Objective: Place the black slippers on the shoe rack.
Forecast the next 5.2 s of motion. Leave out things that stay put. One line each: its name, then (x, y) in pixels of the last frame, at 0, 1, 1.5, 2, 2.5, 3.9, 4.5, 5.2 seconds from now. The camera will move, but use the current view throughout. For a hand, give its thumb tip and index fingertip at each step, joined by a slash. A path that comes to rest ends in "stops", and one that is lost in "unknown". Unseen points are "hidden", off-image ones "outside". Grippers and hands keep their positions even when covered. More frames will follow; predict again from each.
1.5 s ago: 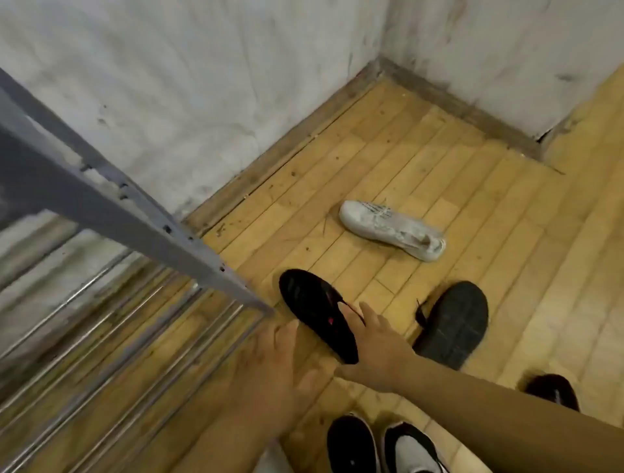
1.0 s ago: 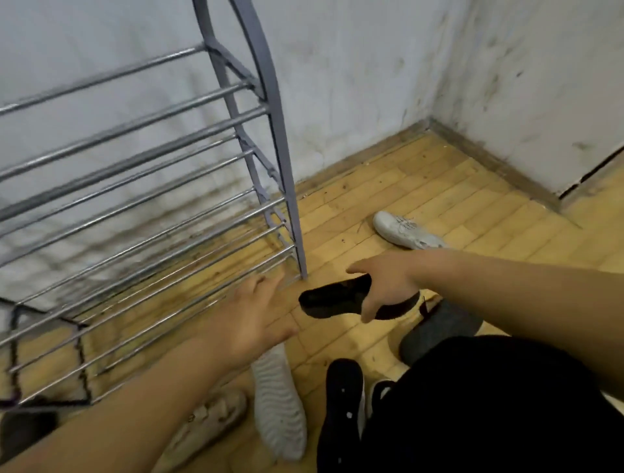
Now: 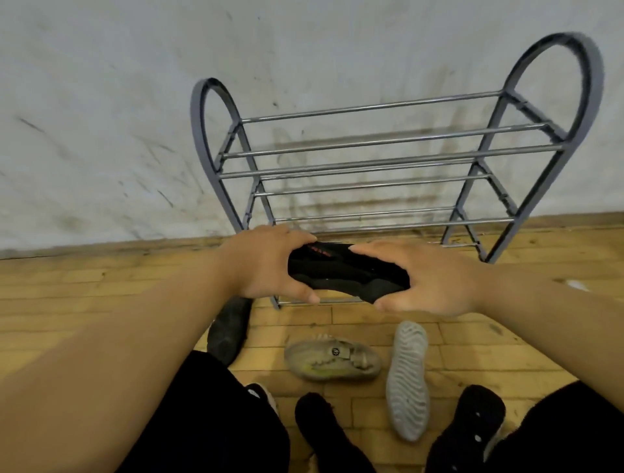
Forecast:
black slipper with red tabs: (346, 270) (57, 309) (108, 438) (134, 447) (125, 415) (191, 288) (129, 267) (458, 97)
black slipper with red tabs: (229, 330) (229, 330) (229, 330) (229, 330) (229, 330) (230, 327) (103, 359) (330, 156)
left hand: (319, 297)/(316, 236) (55, 361)/(18, 297) (110, 471)/(82, 442) outside outside (228, 360)/(215, 327) (95, 330)/(29, 308) (345, 55)/(316, 0)
right hand: (372, 303)/(349, 243) (95, 311)/(36, 276) (128, 439)/(101, 416) (156, 439)/(132, 419) (135, 421)/(138, 400) (194, 298)/(204, 272) (120, 267)/(149, 234) (455, 143)/(484, 100)

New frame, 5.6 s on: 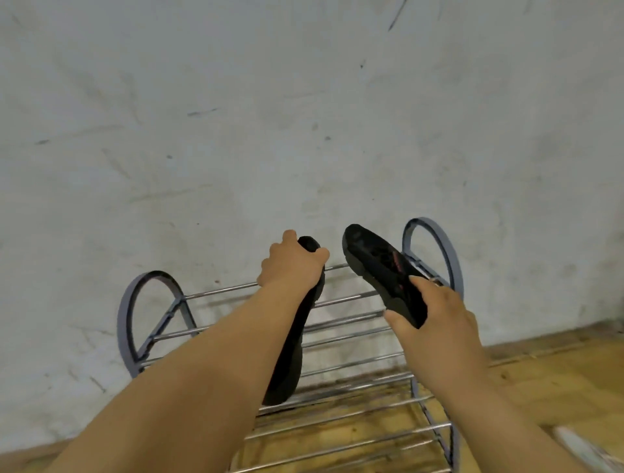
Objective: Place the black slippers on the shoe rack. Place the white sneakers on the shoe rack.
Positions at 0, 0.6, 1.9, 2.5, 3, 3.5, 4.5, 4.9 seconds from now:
black slipper with red tabs: (387, 275) (382, 293) (388, 308) (404, 283) (410, 290) (411, 288) (417, 296) (417, 296)
black slipper with red tabs: (297, 322) (303, 338) (304, 322) (350, 291) (357, 295) (363, 293) (362, 298) (362, 298)
left hand: (322, 251)/(296, 236) (335, 283)/(317, 274) (321, 368)/(300, 319) (388, 324)/(348, 286) (373, 336)/(354, 295) (375, 331)/(361, 298) outside outside
right hand: (389, 310)/(412, 277) (379, 323)/(402, 280) (392, 355)/(406, 296) (409, 314)/(418, 278) (416, 327)/(421, 288) (429, 320)/(434, 286) outside outside

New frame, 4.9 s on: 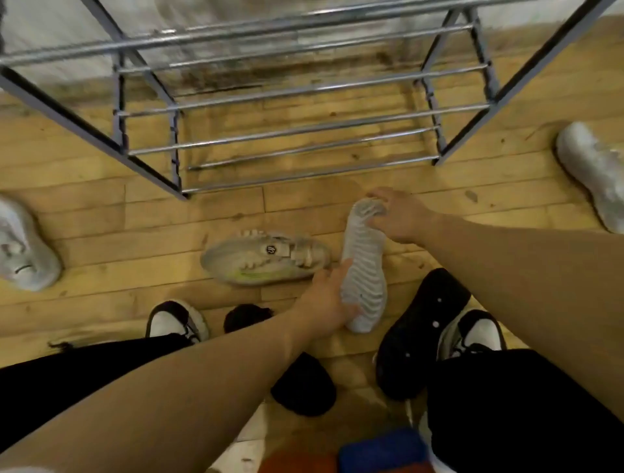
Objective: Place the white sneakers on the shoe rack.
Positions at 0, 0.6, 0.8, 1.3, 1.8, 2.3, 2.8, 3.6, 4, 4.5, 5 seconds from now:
white sneaker: (364, 263) (390, 246) (426, 217) hidden (556, 88) outside outside outside outside outside outside
left hand: (359, 308)/(348, 259) (408, 292)/(369, 232) (442, 285)/(401, 190) unknown
right hand: (364, 218)/(367, 193) (395, 191)/(390, 162) (450, 157)/(451, 100) unknown

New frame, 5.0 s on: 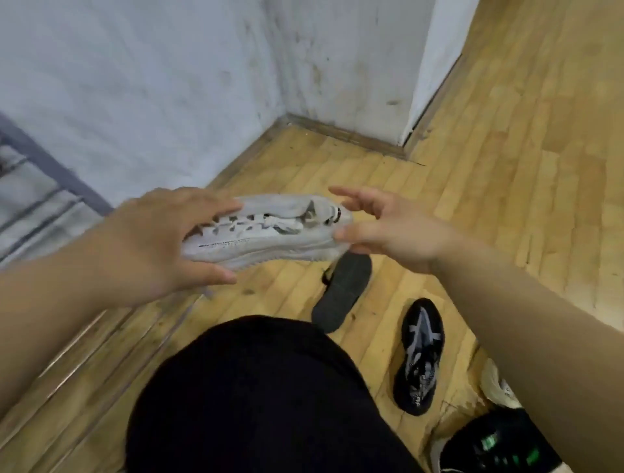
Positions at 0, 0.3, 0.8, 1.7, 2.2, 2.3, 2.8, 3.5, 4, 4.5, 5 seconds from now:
white sneaker: (268, 230) outside hidden outside outside outside hidden outside outside hidden hidden
left hand: (242, 281)/(253, 206) outside unknown
right hand: (331, 239)/(326, 194) outside unknown

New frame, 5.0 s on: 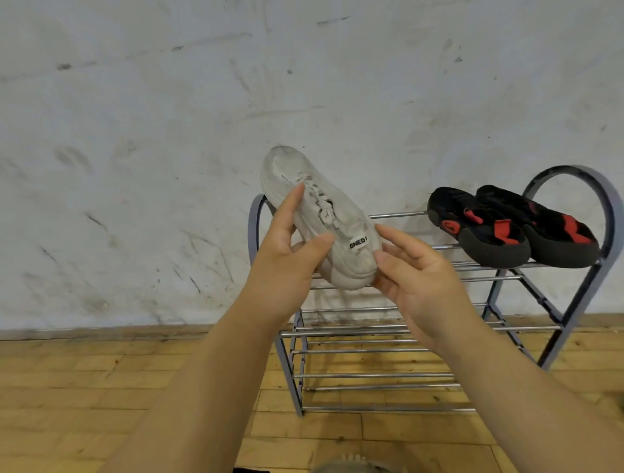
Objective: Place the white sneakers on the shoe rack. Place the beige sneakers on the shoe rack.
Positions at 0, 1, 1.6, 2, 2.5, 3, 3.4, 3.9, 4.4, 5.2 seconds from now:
white sneaker: (322, 216) (353, 242) (351, 242) (337, 239) stops
white sneaker: (337, 254) (297, 242) stops
beige sneaker: (349, 465) (349, 465) (349, 465) (349, 465) (349, 465) outside outside (209, 406) outside outside
left hand: (332, 236)/(301, 183) (297, 260)/(299, 232) (300, 274)/(283, 239) (296, 276)/(280, 245) (303, 351)/(299, 293) outside/(328, 439) outside/(317, 452) outside/(141, 425) outside outside
right hand: (375, 258)/(373, 231) (349, 277)/(360, 233) (341, 276)/(354, 233) (328, 274)/(339, 231) (369, 362)/(365, 309) outside/(397, 453) outside/(392, 448) (253, 409)/(233, 346) outside outside

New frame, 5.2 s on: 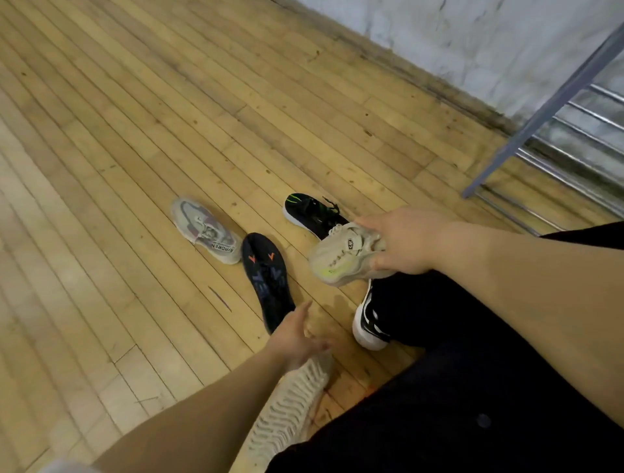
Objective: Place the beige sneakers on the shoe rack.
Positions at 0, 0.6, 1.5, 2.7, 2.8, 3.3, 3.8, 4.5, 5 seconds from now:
beige sneaker: (348, 254) (349, 226) hidden outside outside outside outside outside outside
beige sneaker: (288, 410) (306, 334) hidden hidden hidden hidden hidden hidden outside
left hand: (334, 341)/(308, 298) (323, 318)/(314, 283) unknown
right hand: (365, 265)/(360, 228) (365, 237)/(360, 197) unknown

